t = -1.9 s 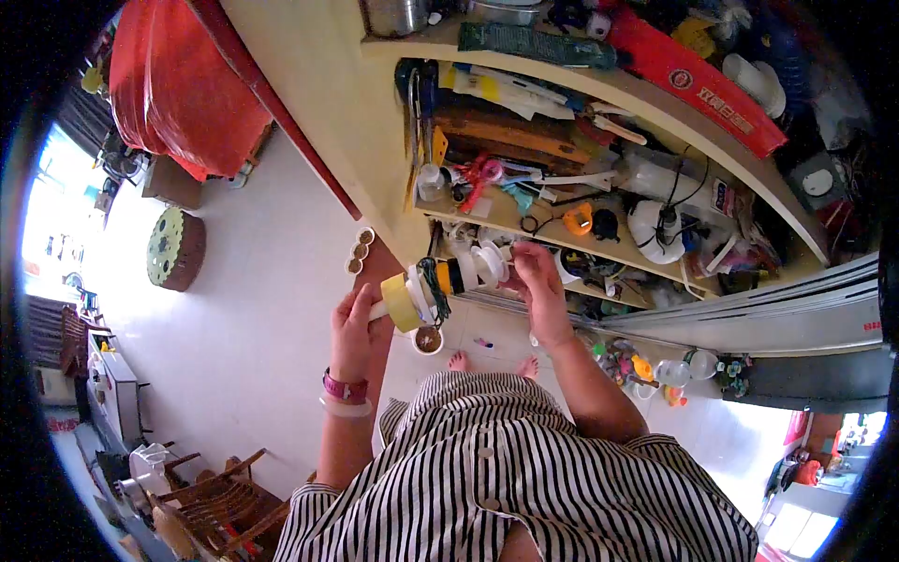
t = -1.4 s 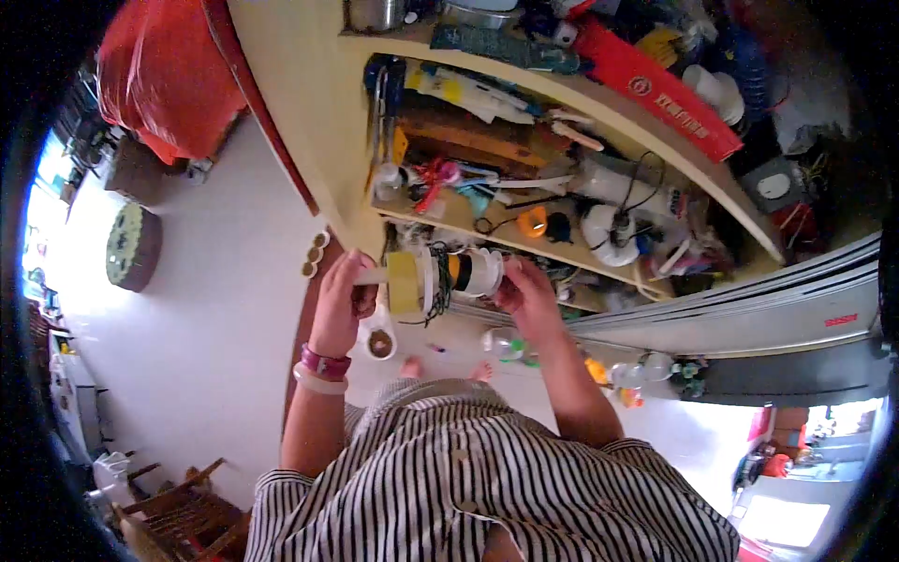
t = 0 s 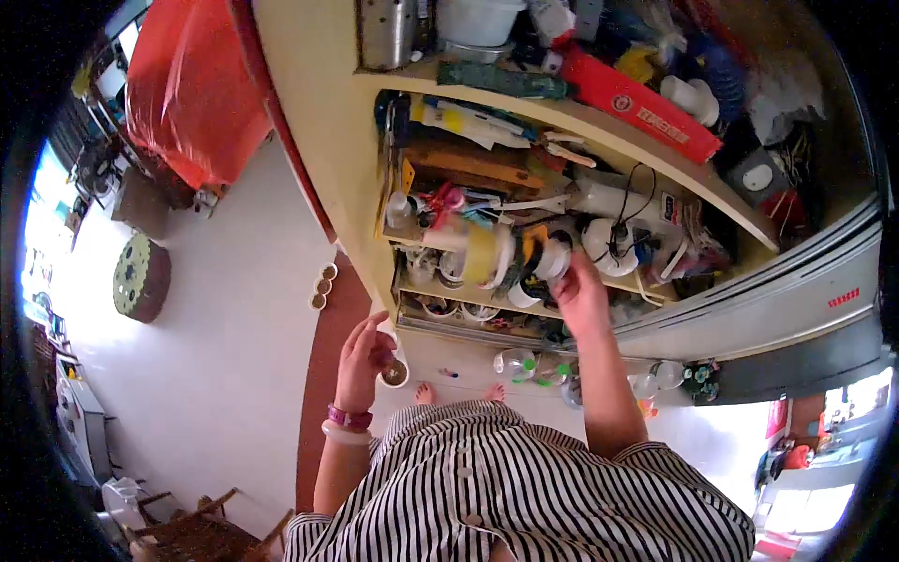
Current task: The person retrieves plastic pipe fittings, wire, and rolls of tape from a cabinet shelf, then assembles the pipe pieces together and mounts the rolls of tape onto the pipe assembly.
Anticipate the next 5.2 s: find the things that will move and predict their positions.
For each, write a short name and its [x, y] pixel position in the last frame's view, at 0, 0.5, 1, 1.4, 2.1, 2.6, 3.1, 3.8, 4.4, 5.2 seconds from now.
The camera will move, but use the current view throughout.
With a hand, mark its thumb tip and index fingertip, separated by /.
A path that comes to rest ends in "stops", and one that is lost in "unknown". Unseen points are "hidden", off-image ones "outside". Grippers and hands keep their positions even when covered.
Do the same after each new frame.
white plastic pipe with tape rolls and wire coil: [503, 254] [512, 309] [587, 337] [616, 345] [627, 194] [606, 194] [520, 243] [403, 230] [416, 253] [411, 303]
small white tape spool: [556, 260] [561, 311] [620, 339] [644, 347] [663, 205] [644, 202] [562, 224] [431, 182] [446, 203] [434, 248]
left hand: [370, 326]/[386, 319] [436, 293]/[449, 300] [541, 322]/[544, 327] [571, 344]/[569, 337] [573, 169]/[573, 171] [540, 173]/[541, 182] [448, 264]/[454, 269] [355, 277]/[362, 281] [359, 308]/[368, 316] [359, 378]/[370, 378]
right hand: [580, 254]/[573, 256] [583, 311]/[573, 304] [638, 340]/[624, 336] [657, 347]/[645, 350] [686, 216]/[676, 214] [668, 210]/[661, 210] [587, 216]/[574, 218] [540, 302]/[531, 311] [574, 357]/[566, 355] [580, 364]/[571, 364]

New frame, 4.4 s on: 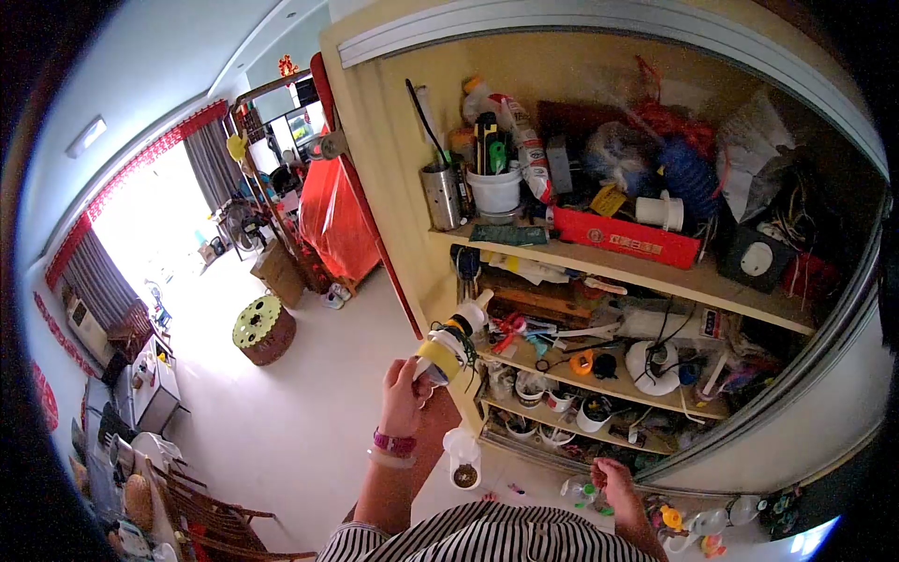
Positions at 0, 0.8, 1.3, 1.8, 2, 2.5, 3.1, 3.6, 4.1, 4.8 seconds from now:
white plastic pipe with tape rolls and wire coil: [452, 339] [441, 363] [434, 381] [442, 383] [441, 381] [446, 361] [461, 309] [416, 288] [421, 307] [421, 305]
small white tape spool: [473, 313] [461, 336] [450, 353] [455, 355] [454, 354] [462, 333] [483, 287] [449, 257] [453, 275] [453, 274]
left hand: [413, 360]/[418, 367] [400, 392]/[406, 396] [402, 410]/[407, 416] [407, 407]/[414, 411] [407, 406]/[414, 410] [411, 380]/[419, 384] [412, 328]/[419, 332] [351, 311]/[365, 308] [359, 331]/[371, 327] [360, 333]/[372, 333]
right hand: [601, 462]/[595, 461] [607, 471]/[601, 471] [612, 477]/[607, 478] [615, 482]/[611, 483] [612, 483]/[609, 484] [605, 475]/[602, 479] [614, 481]/[610, 487] [612, 477]/[611, 483] [612, 479]/[610, 487] [614, 480]/[614, 491]

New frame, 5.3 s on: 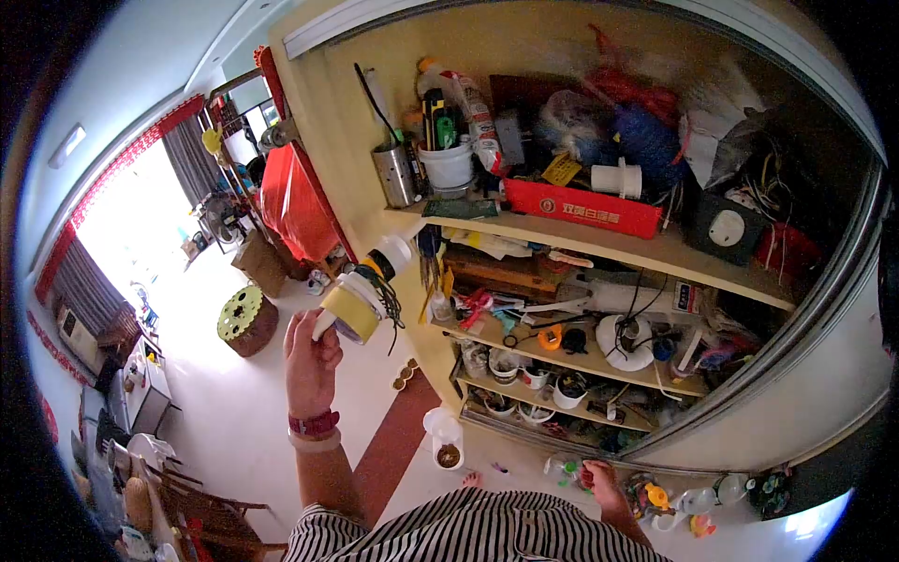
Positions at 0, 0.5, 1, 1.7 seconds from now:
white plastic pipe with tape rolls and wire coil: [368, 284] [376, 294] [379, 298] [348, 318]
small white tape spool: [395, 251] [404, 261] [409, 270] [378, 295]
left hand: [308, 316]/[319, 313] [314, 327]/[324, 327] [309, 327]/[319, 334] [293, 336]/[296, 345]
right hand: [589, 461]/[588, 471] [587, 462]/[586, 470] [575, 449]/[572, 451] [549, 152]/[538, 124]

